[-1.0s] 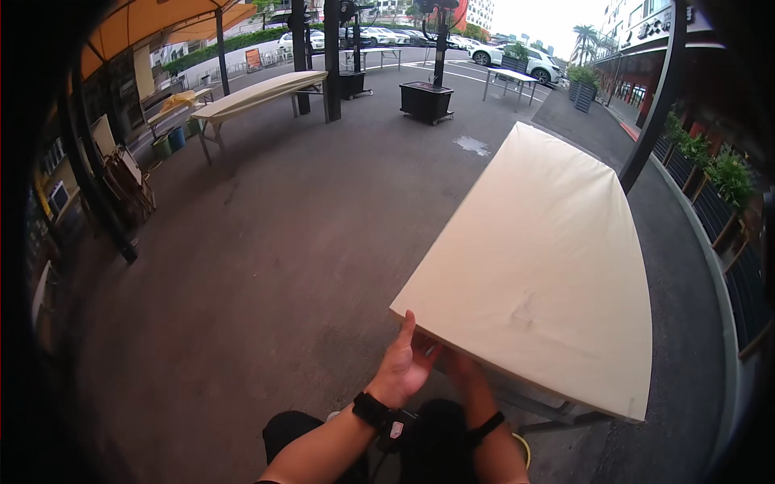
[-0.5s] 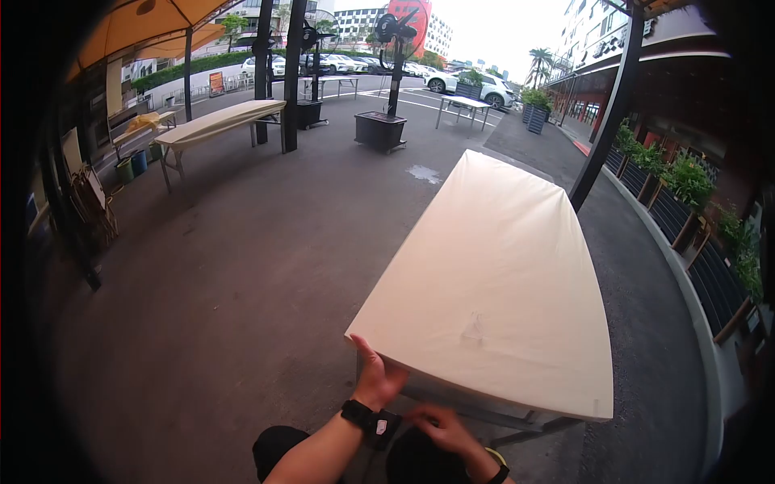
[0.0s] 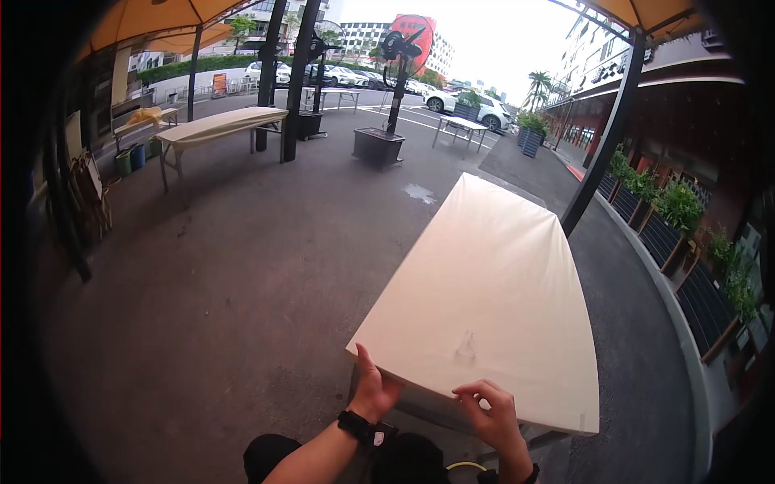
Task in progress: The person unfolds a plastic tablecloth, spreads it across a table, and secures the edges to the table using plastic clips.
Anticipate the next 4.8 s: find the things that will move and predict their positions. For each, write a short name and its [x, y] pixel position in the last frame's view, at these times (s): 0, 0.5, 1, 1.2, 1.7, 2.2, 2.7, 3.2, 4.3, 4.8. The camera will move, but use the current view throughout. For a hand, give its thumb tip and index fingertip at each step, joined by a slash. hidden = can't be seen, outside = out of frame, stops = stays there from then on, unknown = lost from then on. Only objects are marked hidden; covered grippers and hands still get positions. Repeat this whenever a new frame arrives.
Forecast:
clear plastic clip: [465, 350] [468, 358] [469, 358] [453, 362] [377, 390] [374, 383] hidden hidden [380, 358] [380, 358]
left hand: [356, 343]/[396, 335] [359, 342]/[396, 337] [360, 344]/[395, 337] [366, 346]/[387, 345] [365, 388]/[375, 383] [365, 384]/[369, 379] [367, 375]/[371, 372] [366, 375]/[369, 375] [377, 343]/[390, 338] [358, 357]/[372, 362]
right hand: [461, 399]/[455, 396] [458, 370]/[471, 352] [464, 367]/[474, 357] [449, 373]/[455, 371] [379, 406]/[376, 403] [367, 392]/[361, 392] [367, 387]/[363, 383] [366, 383]/[364, 378] [605, 403]/[612, 394] [598, 397]/[594, 410]

